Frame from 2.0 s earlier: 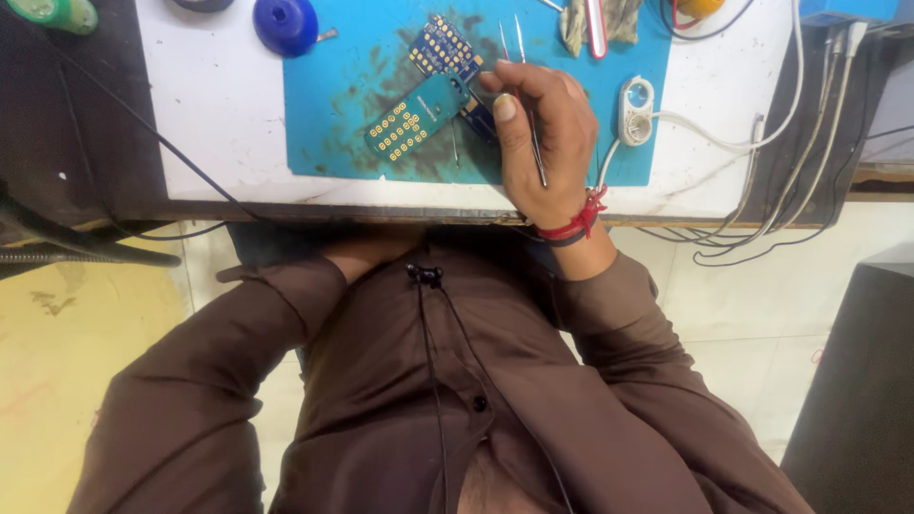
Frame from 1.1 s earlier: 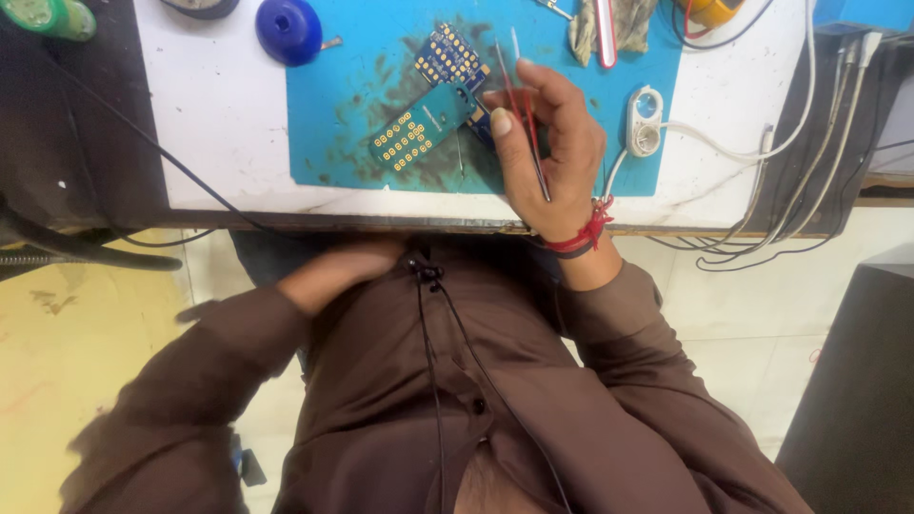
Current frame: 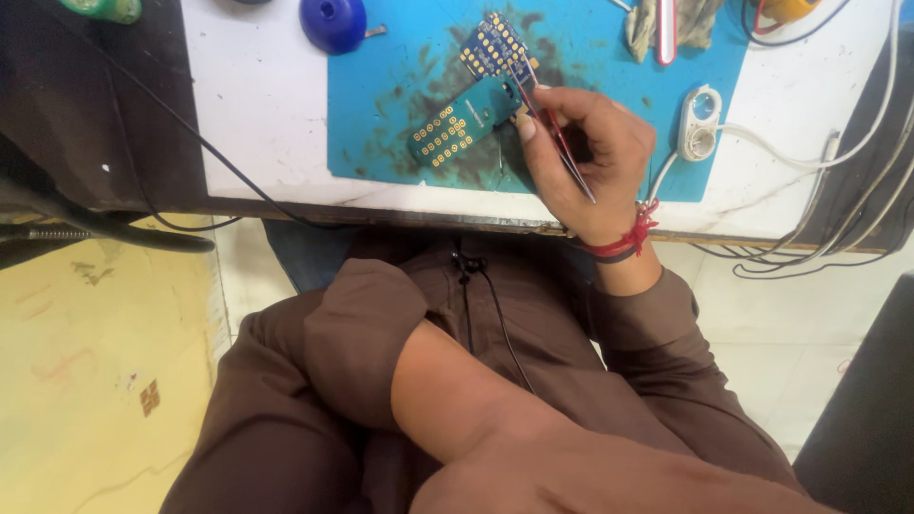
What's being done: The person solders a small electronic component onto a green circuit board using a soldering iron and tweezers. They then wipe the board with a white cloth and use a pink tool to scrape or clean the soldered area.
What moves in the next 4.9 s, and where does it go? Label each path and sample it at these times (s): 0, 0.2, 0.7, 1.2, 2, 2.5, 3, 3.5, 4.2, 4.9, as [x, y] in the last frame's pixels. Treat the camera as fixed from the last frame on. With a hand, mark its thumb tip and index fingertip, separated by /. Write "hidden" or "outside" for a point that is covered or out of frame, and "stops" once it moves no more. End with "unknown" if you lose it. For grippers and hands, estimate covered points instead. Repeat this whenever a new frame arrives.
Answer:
red-handled metal tweezers: [554, 137] [552, 128] [622, 44] stops
pink utility knife: hidden hidden hidden hidden hidden [535, 187] [620, 194] [664, 162] [557, 151] [557, 150]
left hand: outside outside outside/[363, 8] [351, 2]/[361, 13] outside [481, 179]/[490, 148] [437, 138]/[435, 143] [494, 150]/[487, 116] [493, 145]/[490, 110] [495, 142]/[492, 111]
right hand: [528, 116]/[540, 91] [530, 112]/[544, 86] [574, 88]/[652, 17] [560, 103]/[602, 63] [561, 114]/[597, 77] [534, 202]/[544, 168] [659, 195]/[673, 197] [635, 132]/[640, 128] [533, 132]/[547, 125] [533, 134]/[545, 126]

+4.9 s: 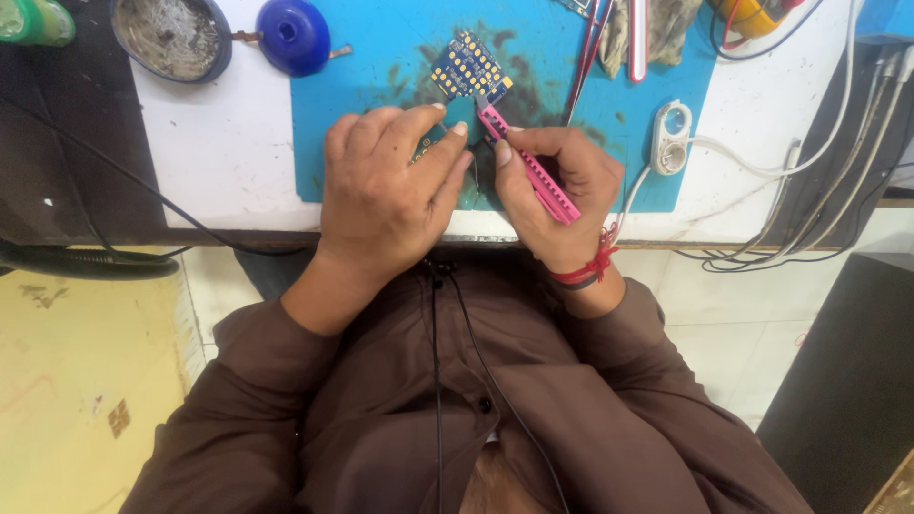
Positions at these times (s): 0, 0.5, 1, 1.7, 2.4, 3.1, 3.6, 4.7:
right hand: [504, 148]/[516, 140] [506, 148]/[517, 140] [496, 160]/[510, 141] [491, 168]/[505, 154] stops

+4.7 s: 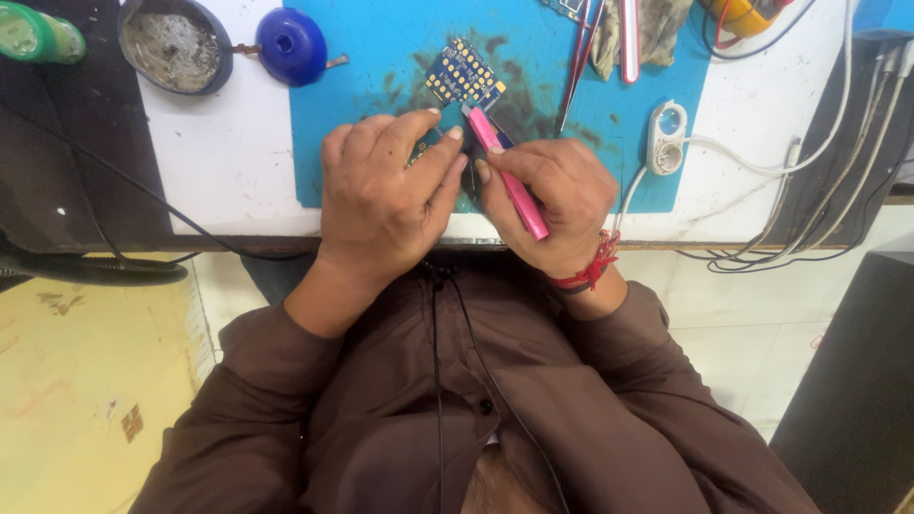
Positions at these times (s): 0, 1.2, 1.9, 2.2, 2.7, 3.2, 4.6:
pink utility knife: [508, 171] [507, 171] [509, 171] [512, 173] [515, 171] [517, 171] [536, 155]
right hand: [488, 168]/[497, 158] [488, 165]/[498, 156] [488, 165]/[500, 157] [492, 165]/[504, 157] [493, 161]/[507, 155] [497, 160]/[511, 149] [499, 134]/[513, 123]

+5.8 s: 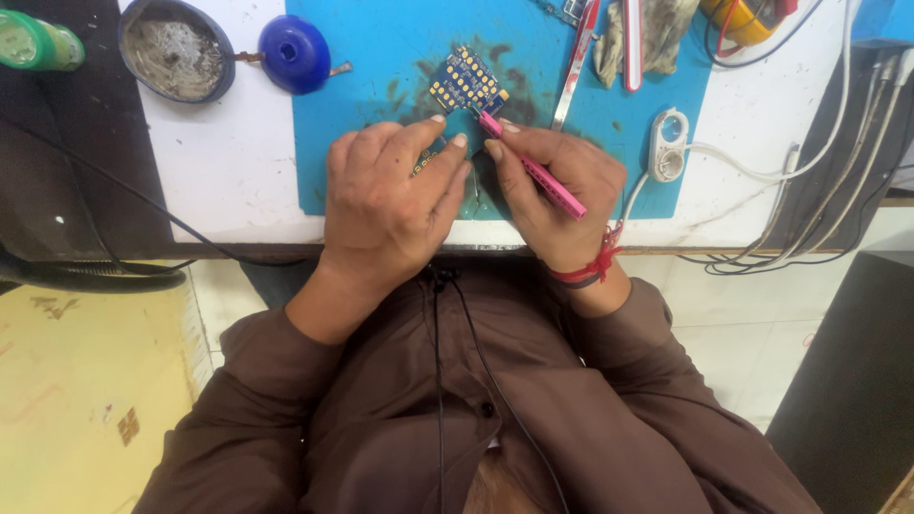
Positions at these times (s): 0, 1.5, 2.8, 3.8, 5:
pink utility knife: [531, 164] [537, 163] [521, 173] stops

